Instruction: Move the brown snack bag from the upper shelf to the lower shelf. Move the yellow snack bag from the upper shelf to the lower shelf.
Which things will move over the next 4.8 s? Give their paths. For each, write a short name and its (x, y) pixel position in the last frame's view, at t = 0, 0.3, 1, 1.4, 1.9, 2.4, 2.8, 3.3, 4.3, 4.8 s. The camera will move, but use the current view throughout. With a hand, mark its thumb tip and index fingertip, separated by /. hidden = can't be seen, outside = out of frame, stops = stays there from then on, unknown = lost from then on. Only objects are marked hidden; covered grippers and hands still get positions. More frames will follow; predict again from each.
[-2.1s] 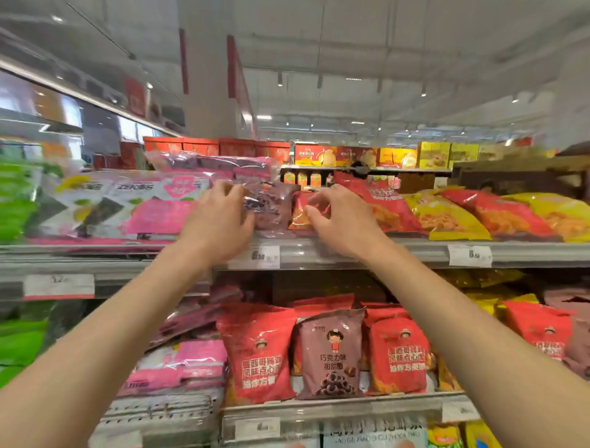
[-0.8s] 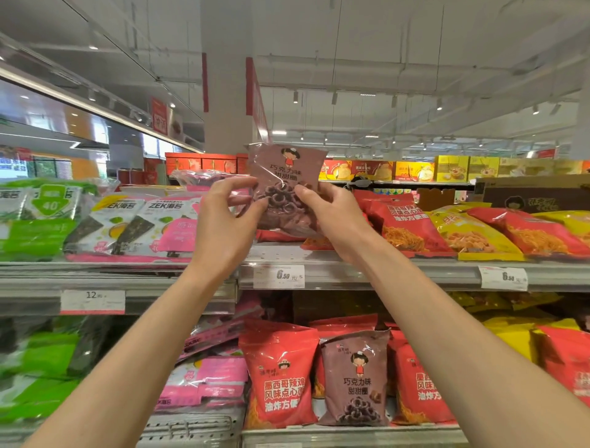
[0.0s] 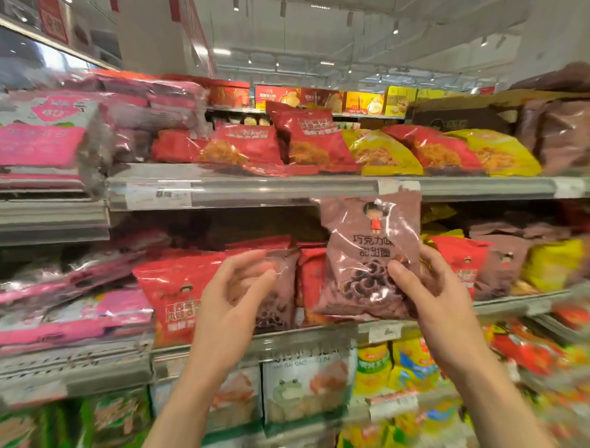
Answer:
brown chocolate snack bag: (371, 257) (489, 309) outside outside outside outside outside outside outside outside
left hand: (272, 274)/(268, 255) (377, 316)/(365, 300) (482, 276)/(477, 264) (529, 248)/(509, 237) outside outside outside outside outside outside
right hand: (389, 267)/(398, 239) (520, 323)/(517, 296) outside outside outside outside outside outside outside outside

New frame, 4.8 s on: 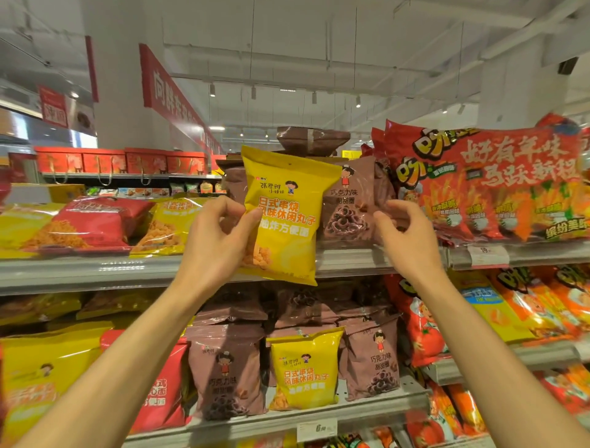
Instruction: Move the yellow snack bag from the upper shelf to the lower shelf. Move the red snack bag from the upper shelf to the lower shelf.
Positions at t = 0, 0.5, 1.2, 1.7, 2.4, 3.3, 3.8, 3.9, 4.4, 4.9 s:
yellow snack bag: (285, 215) (240, 298) (29, 351) outside outside (40, 201) (100, 220) (101, 221) (105, 222) (95, 223)
red noodle snack bag: (90, 225) (90, 225) (90, 225) (90, 225) (82, 224) (140, 189) (163, 209) (163, 209) (153, 213) (123, 216)
left hand: (258, 205)/(250, 219) (210, 298)/(202, 312) outside outside outside (12, 183)/(6, 203) (80, 202)/(63, 216) (84, 204)/(75, 185) (96, 228)/(114, 203) (22, 214)/(31, 200)
right hand: (378, 210)/(385, 200) (344, 319)/(340, 311) (179, 388)/(174, 382) (60, 311)/(66, 302) (86, 205)/(116, 233) (147, 174)/(173, 177) (172, 195)/(197, 196) (170, 195)/(197, 196) (162, 198)/(187, 196) (128, 209)/(162, 203)

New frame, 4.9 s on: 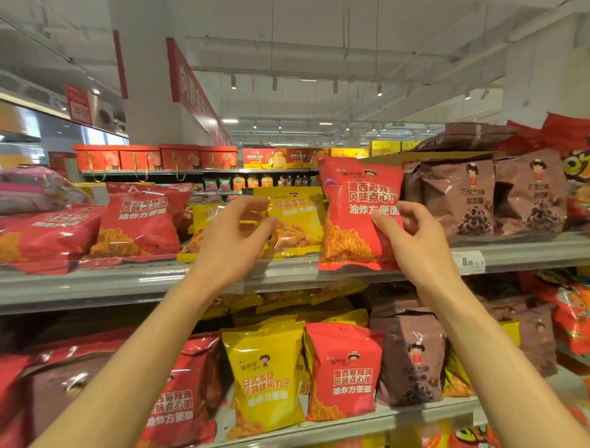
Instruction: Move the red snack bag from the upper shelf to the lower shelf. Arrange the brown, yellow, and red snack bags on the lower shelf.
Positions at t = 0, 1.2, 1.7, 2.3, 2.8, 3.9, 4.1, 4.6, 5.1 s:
red noodle snack bag: (360, 215) (196, 320) (102, 242) (18, 204) (34, 235) (43, 232) (17, 225) stops
brown chocolate snack bag: (65, 393) (65, 393) (65, 393) (65, 393) (65, 393) (65, 393) (65, 393) (65, 393) (70, 409)
left hand: (276, 216)/(271, 202) outside outside outside outside outside outside outside outside
right hand: (376, 209)/(386, 202) (140, 356)/(192, 317) outside/(74, 228) (8, 234)/(30, 217) (22, 246)/(44, 247) (6, 230)/(19, 223) outside (101, 433)/(101, 420) (69, 438)/(123, 401)

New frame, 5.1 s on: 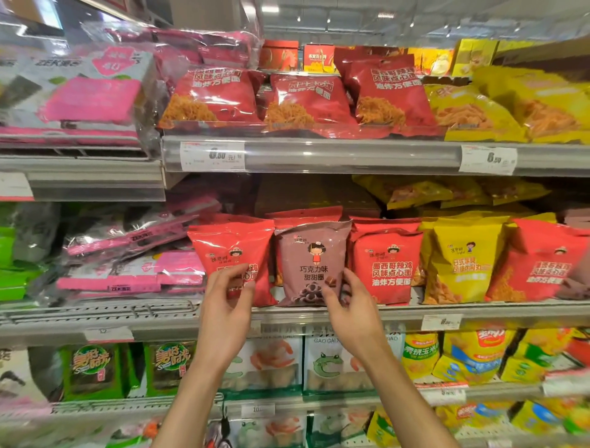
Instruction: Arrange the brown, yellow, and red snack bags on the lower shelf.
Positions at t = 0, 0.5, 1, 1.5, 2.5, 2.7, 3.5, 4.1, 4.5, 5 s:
brown chocolate snack bag: (313, 264) (310, 266) (312, 263) (319, 285) (480, 321) (537, 314) outside outside outside outside
left hand: (251, 281)/(251, 264) (239, 281)/(240, 261) (245, 277)/(250, 258) (249, 295)/(253, 277) (385, 311)/(383, 302) (453, 305)/(447, 297) (551, 285)/(547, 285) outside outside outside
right hand: (325, 283)/(344, 264) (322, 270)/(336, 262) (330, 260)/(327, 265) (338, 282)/(335, 286) (504, 328)/(494, 318) (560, 321)/(552, 309) outside outside outside outside

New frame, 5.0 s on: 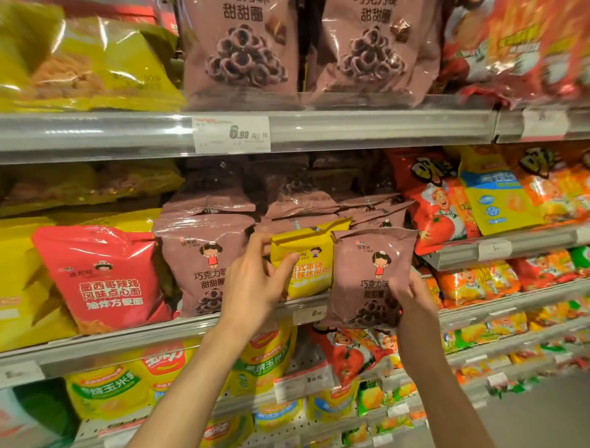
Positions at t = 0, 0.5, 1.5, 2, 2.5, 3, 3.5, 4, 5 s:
brown chocolate snack bag: (371, 278) (343, 259) (309, 251) (313, 259) (314, 264) stops
yellow snack bag: (308, 259) (249, 255) (230, 266) (224, 279) (210, 296) (82, 327) outside outside (82, 277)
red noodle snack bag: (104, 278) (104, 278) (104, 278) (104, 278) (104, 278) (104, 278) (104, 278) (105, 276) (169, 272)
left hand: (296, 252)/(278, 240) (228, 237)/(212, 236) (204, 247)/(184, 248) (197, 262)/(180, 258) (182, 282)/(168, 277) (38, 313)/(21, 306) outside outside (36, 250)/(29, 237)
right hand: (391, 280)/(383, 265) (361, 260)/(360, 245) (302, 255)/(331, 229) (325, 260)/(340, 258) (313, 290)/(313, 296) (233, 335)/(234, 339) (140, 289)/(159, 283) (126, 271)/(137, 281) (196, 261)/(197, 270)

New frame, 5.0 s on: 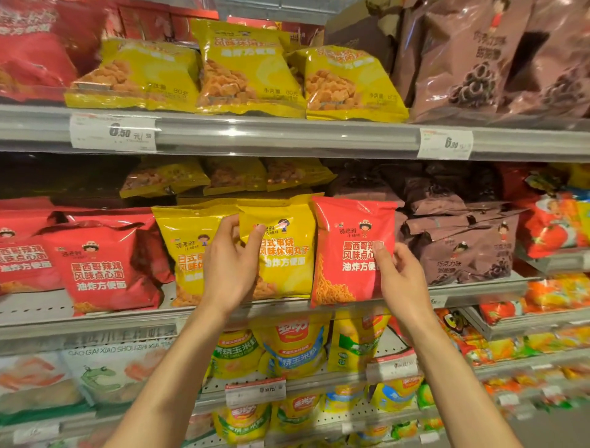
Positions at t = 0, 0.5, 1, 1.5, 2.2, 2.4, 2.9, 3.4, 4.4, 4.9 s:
yellow snack bag: (279, 249) (299, 253) (294, 255) (299, 253) stops
red noodle snack bag: (354, 251) (363, 257) (354, 262) (344, 283) (310, 308) (286, 310) (163, 311) outside outside (2, 263)
left hand: (260, 224)/(242, 214) (291, 238)/(252, 201) (289, 240)/(249, 205) (248, 274)/(244, 261) (193, 313)/(193, 302) (169, 322)/(170, 309) (24, 321)/(36, 312) outside outside outside
right hand: (377, 244)/(369, 252) (386, 246)/(379, 252) (378, 253)/(371, 257) (369, 280)/(363, 290) (338, 308)/(331, 323) (316, 309)/(306, 320) (187, 304)/(196, 318) (24, 277)/(20, 291) (27, 268)/(56, 258) (65, 280)/(120, 236)

